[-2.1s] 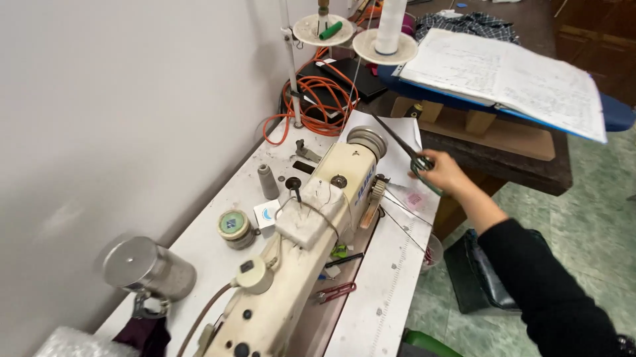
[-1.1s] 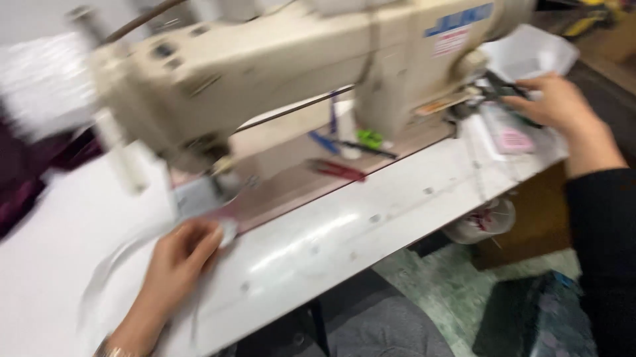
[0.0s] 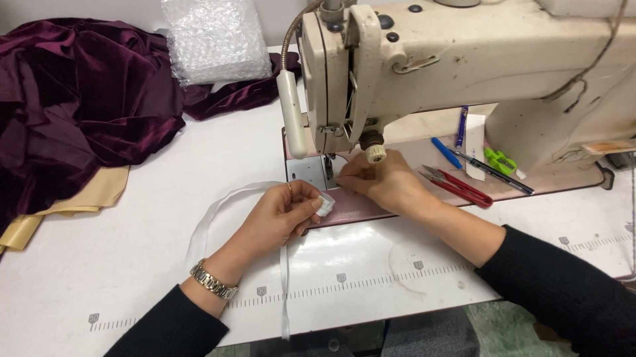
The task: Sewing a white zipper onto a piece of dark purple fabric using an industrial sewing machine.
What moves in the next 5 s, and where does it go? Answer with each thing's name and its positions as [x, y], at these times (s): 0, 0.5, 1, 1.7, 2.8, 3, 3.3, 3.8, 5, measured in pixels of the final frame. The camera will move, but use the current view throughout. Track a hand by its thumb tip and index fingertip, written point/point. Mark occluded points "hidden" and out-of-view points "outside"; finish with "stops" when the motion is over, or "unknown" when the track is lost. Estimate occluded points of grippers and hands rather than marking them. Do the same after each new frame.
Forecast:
white zipper: [217, 205] [218, 203] [241, 205] [325, 188] [340, 268] [346, 275] [361, 287] [370, 287] [393, 192]
narrow white fabric strip: [284, 278] [284, 276] [287, 276] hidden [371, 329] [374, 332] [386, 336] [396, 341] [332, 268]
left hand: [322, 203]/[324, 204] [320, 208]/[323, 208] [325, 205]/[328, 206] [323, 185]/[319, 185] [389, 227]/[382, 224] [393, 228]/[389, 229] [409, 233]/[401, 234] [416, 239]/[409, 246] [334, 189]/[336, 192]
right hand: [342, 181]/[341, 178] [364, 168]/[356, 169] outside outside outside outside outside outside [393, 197]/[392, 188]

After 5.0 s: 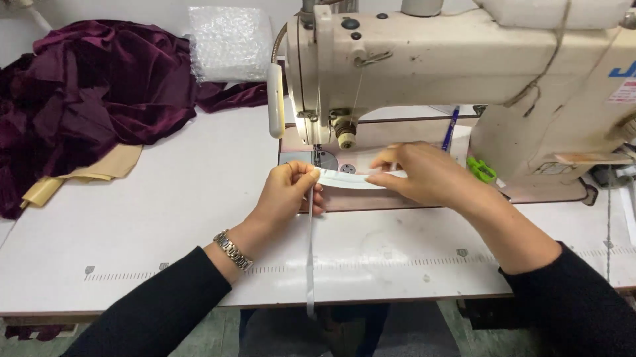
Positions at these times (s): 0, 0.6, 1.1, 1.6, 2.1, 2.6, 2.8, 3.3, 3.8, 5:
white zipper: [373, 180] [425, 170] [416, 169] [416, 169] [418, 175] [415, 178] stops
narrow white fabric strip: [310, 248] [308, 235] [305, 234] [306, 232] [308, 237] stops
left hand: [319, 173]/[321, 178] [318, 171]/[323, 178] [315, 171]/[317, 175] [316, 172]/[319, 177] [316, 179]/[320, 183] [311, 185]/[314, 190] [310, 185]/[310, 187] [306, 188]/[309, 191] [305, 187]/[307, 189] [310, 187]/[308, 191]
right hand: [371, 182]/[373, 176] [326, 170]/[323, 170] [324, 176]/[323, 171] [324, 175]/[325, 172] [324, 180]/[327, 177] [324, 185]/[324, 183] [324, 187]/[324, 185] [325, 187]/[327, 187] [325, 187]/[327, 188] [327, 184]/[327, 180]

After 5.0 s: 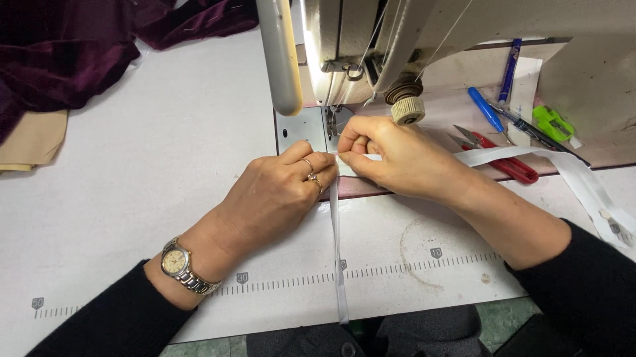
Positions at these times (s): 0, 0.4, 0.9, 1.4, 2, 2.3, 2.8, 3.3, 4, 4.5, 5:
white zipper: [485, 155] [487, 151] [486, 151] [487, 149] [487, 150] [488, 150] [494, 144] [491, 137] [488, 133] [487, 132] [482, 129]
left hand: [331, 172]/[327, 176] [331, 174]/[329, 174] [334, 170]/[329, 169] [340, 179]/[333, 167] [333, 176]/[335, 172] [329, 176]/[337, 172] [326, 165]/[334, 157] [317, 160]/[333, 147] [324, 154]/[333, 145] [316, 155]/[333, 140] [318, 155]/[332, 140]
right hand: [350, 159]/[348, 153] [368, 174]/[353, 163] [355, 169]/[338, 156] [349, 175]/[340, 158] [353, 167]/[340, 158] [353, 168]/[339, 156] [355, 156]/[339, 148] [358, 146]/[341, 141] stops

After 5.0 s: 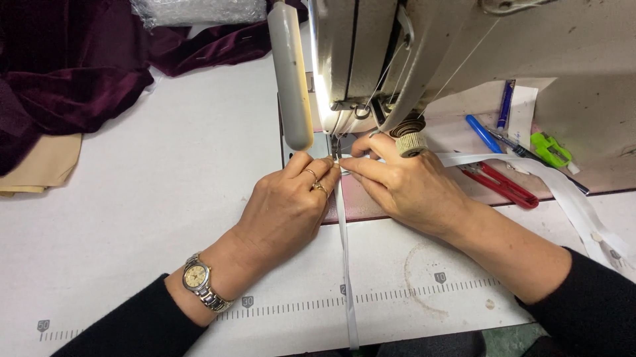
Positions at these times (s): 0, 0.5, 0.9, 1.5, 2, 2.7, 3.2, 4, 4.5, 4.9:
white zipper: [482, 157] [483, 155] [491, 155] [484, 149] [489, 151] [488, 149] [484, 148] [489, 145] [476, 142] [481, 145]
narrow white fabric strip: [345, 256] [345, 254] [347, 256] [345, 256] [343, 254] [343, 256] [343, 256] [342, 256] [329, 234] [336, 248]
right hand: [358, 173]/[344, 166] [361, 173]/[346, 165] [360, 175]/[347, 164] [359, 173]/[346, 165] [597, 166]/[604, 146] [628, 177]/outside [627, 175]/outside outside outside outside

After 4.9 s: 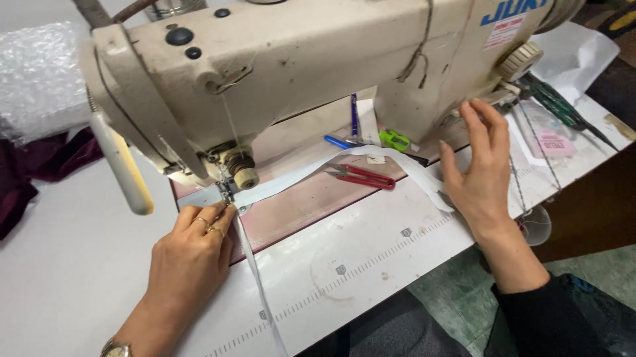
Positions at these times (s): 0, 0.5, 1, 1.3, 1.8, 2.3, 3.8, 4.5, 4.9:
narrow white fabric strip: [258, 281] [260, 287] [259, 285] [259, 286] [260, 287] [260, 286] [260, 289] [258, 283] [244, 257]
right hand: [445, 142]/[463, 104] [445, 141]/[462, 104] [446, 141]/[461, 104] [446, 141]/[458, 105] [447, 142]/[459, 105] [455, 147]/[448, 129] [454, 141]/[456, 111] [380, 180]/[371, 169] [492, 142]/[489, 144]

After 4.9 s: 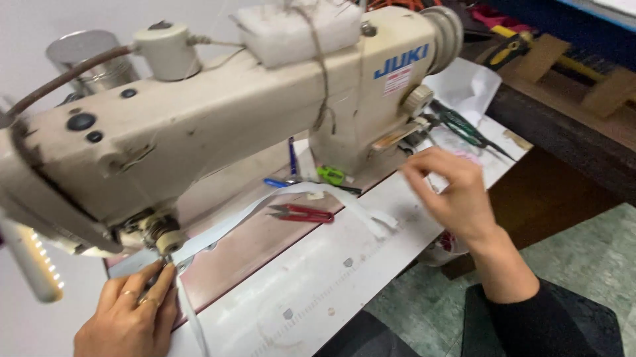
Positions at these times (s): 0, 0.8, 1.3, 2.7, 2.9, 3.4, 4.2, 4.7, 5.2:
large green-handled scissors: [458, 125] [481, 123] hidden [286, 213] [288, 211] [291, 211] [287, 208] [289, 208] [295, 206]
white zipper: [283, 190] [282, 190] [265, 205] [251, 207] stops
narrow white fabric strip: [191, 315] [190, 304] [211, 349] [211, 340] [210, 340] [208, 339] [209, 340] [199, 346] [200, 348]
left hand: [168, 284]/[171, 261] [173, 284]/[169, 264] [175, 289]/[168, 275] [184, 286]/[150, 272] [184, 287]/[149, 274] [185, 288]/[150, 273] [185, 289]/[150, 278] [190, 296]/[172, 299] [186, 299]/[177, 309]
right hand: [404, 171]/[402, 173] [509, 148]/[498, 126] unknown

